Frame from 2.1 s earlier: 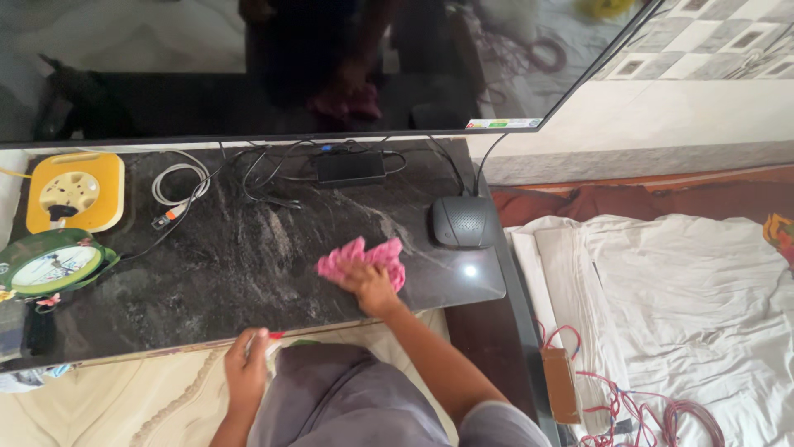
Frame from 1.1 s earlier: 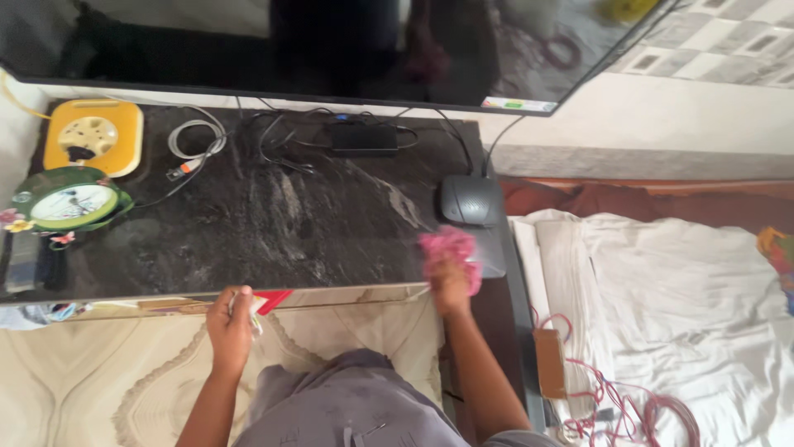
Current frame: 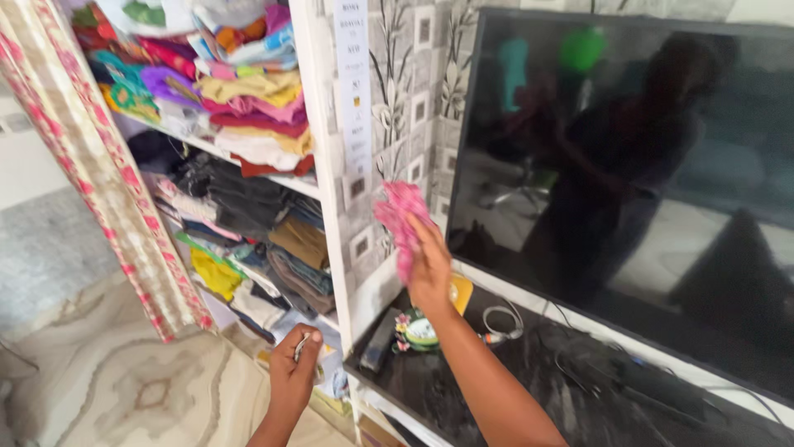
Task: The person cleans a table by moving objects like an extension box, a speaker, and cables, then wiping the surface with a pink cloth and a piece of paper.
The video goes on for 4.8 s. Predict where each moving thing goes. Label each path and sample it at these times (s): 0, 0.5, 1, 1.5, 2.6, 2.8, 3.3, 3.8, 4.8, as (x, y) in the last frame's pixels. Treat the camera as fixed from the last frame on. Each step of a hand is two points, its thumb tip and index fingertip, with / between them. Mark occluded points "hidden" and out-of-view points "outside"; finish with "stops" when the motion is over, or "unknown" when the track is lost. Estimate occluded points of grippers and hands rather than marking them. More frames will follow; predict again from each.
pink cloth: (399, 217) (378, 99) outside (485, 60) (412, 257) (392, 284) (441, 53) outside outside
crumpled white and yellow paper: (300, 346) (303, 214) (421, 150) (426, 149) (282, 379) (273, 350) (401, 262) (524, 179) (576, 106)
left hand: (315, 335)/(320, 344) (313, 205)/(305, 215) (424, 148)/(411, 144) (427, 149)/(413, 146) (278, 369)/(274, 372) (280, 333)/(279, 343) (368, 283)/(348, 288) (544, 171)/(529, 174) (595, 91)/(583, 107)
right hand: (418, 246)/(410, 216) (341, 130)/(345, 91) outside (477, 67)/(485, 56) (405, 260)/(403, 256) (387, 280)/(378, 277) (433, 76)/(455, 34) outside (724, 33)/(708, 29)

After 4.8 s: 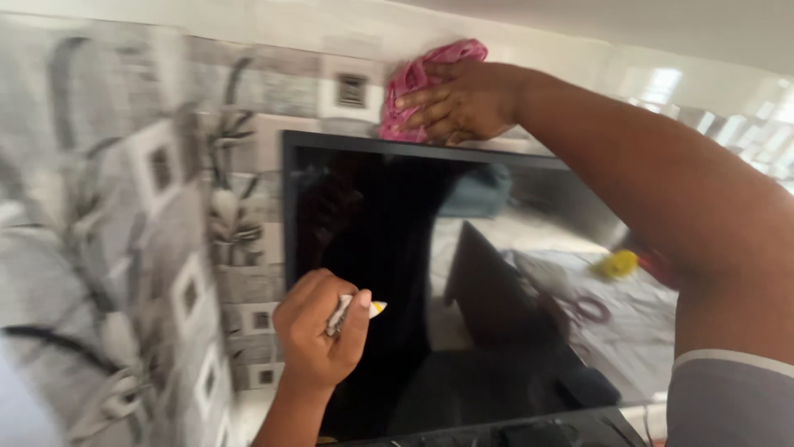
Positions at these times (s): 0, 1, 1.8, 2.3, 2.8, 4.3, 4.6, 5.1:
pink cloth: (419, 89) (610, 109) outside outside outside outside outside outside
crumpled white and yellow paper: (345, 312) (704, 219) outside outside hidden hidden hidden hidden
left hand: (366, 287)/(356, 305) (715, 203)/(704, 214) outside outside unknown
right hand: (454, 150)/(435, 141) (643, 162)/(615, 148) outside outside outside outside outside outside

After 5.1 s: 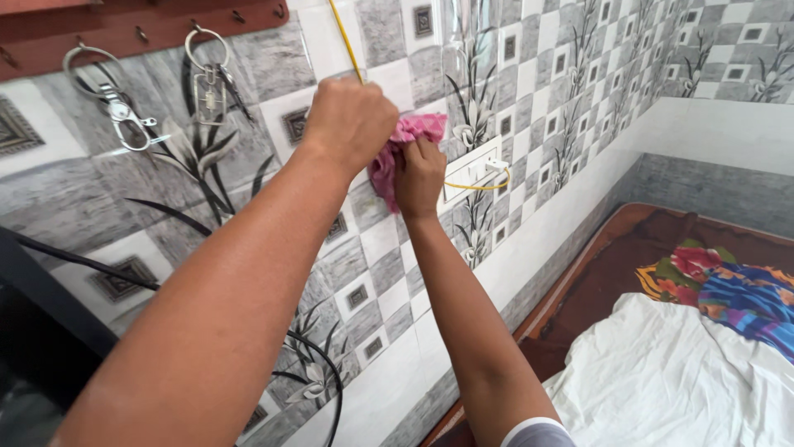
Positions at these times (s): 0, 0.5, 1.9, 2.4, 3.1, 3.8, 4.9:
pink cloth: (403, 147) (433, 175) (380, 280) (235, 244) (344, 354) (372, 415) outside
left hand: (372, 116)/(368, 122) (360, 159)/(385, 130) outside outside outside outside outside
right hand: (397, 151)/(402, 149) (430, 184)/(432, 180) (378, 285)/(376, 265) (196, 302)/(170, 287) (346, 364)/(339, 355) (361, 440)/(363, 420) outside

